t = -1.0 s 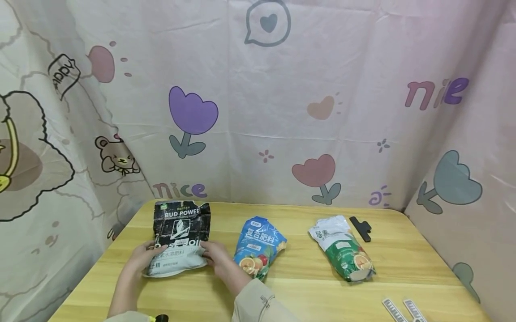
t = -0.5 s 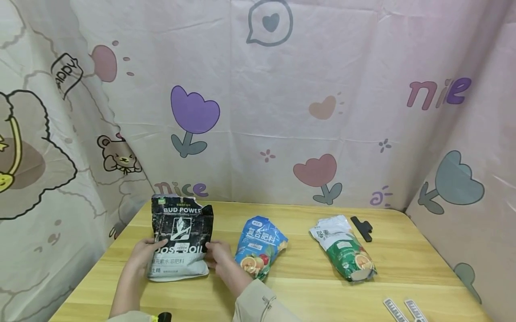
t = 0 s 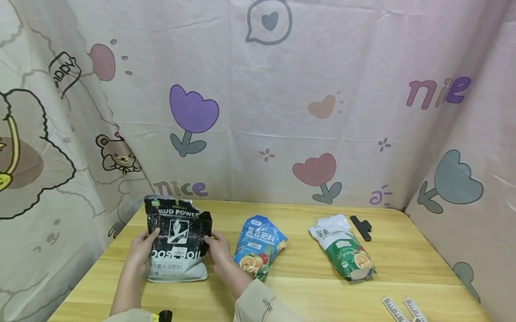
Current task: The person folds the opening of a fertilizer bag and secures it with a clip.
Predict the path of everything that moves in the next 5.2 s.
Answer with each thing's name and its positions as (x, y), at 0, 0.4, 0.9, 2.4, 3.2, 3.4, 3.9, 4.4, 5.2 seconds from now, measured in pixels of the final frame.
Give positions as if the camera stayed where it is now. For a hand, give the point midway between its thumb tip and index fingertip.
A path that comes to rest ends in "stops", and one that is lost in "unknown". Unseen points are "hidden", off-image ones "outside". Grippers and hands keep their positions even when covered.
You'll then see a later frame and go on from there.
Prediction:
black and white fertilizer bag: (177, 241) (174, 244) (178, 244) (189, 248) (191, 251) (192, 251) (189, 246) (188, 242) (186, 243)
right hand: (197, 236) (192, 235) (197, 231) (205, 234) (200, 239) (197, 245) (206, 233) (210, 228) (201, 230)

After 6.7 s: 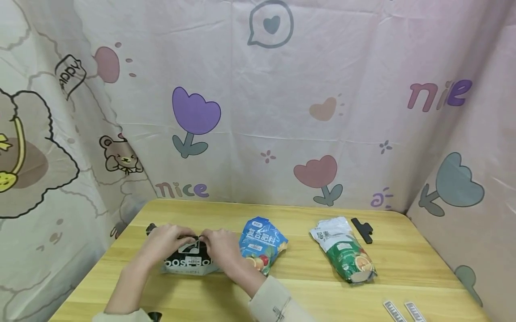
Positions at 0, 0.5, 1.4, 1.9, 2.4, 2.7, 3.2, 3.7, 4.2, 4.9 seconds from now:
left hand: (186, 241) (171, 240) (179, 251) (179, 253) (180, 254) (180, 254) (182, 252) (185, 246) (182, 244) (163, 240)
right hand: (193, 240) (199, 241) (190, 249) (190, 250) (191, 250) (191, 250) (192, 250) (192, 248) (194, 248) (199, 247)

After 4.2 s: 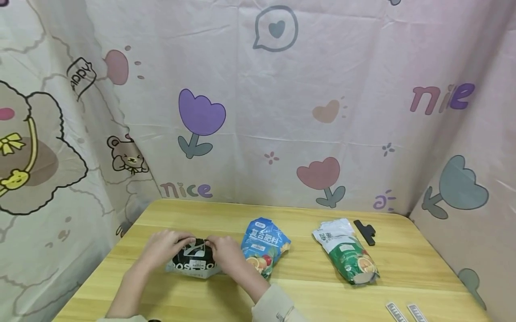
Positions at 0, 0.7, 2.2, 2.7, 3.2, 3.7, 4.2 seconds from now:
black and white fertilizer bag: (193, 259) (195, 257) (198, 245) stops
left hand: (187, 242) (168, 239) (167, 226) stops
right hand: (198, 246) (204, 246) (213, 235) (213, 234) (216, 236) (226, 231) (264, 224)

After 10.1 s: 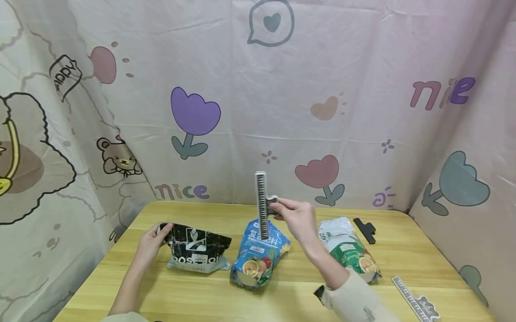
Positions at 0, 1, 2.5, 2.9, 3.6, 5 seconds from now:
long white bag clip: (263, 206) (211, 215) (190, 232) (198, 234) stops
left hand: (161, 232) (162, 231) (163, 224) (159, 226) (160, 232) (165, 249)
right hand: (267, 204) (209, 212) (190, 235) (207, 227) (223, 243) (219, 243)

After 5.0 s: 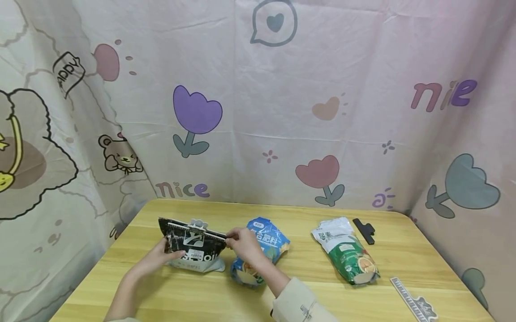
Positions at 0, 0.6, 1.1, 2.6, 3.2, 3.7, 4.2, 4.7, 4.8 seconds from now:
long white bag clip: (196, 231) (191, 230) (194, 225) (200, 218) stops
left hand: (166, 247) (161, 247) (163, 243) (173, 235) (231, 249) (237, 258) (239, 263) (249, 263) (251, 263)
right hand: (219, 241) (206, 250) (202, 260) (198, 257) (289, 236) (279, 246) (280, 246) (286, 235) (288, 233)

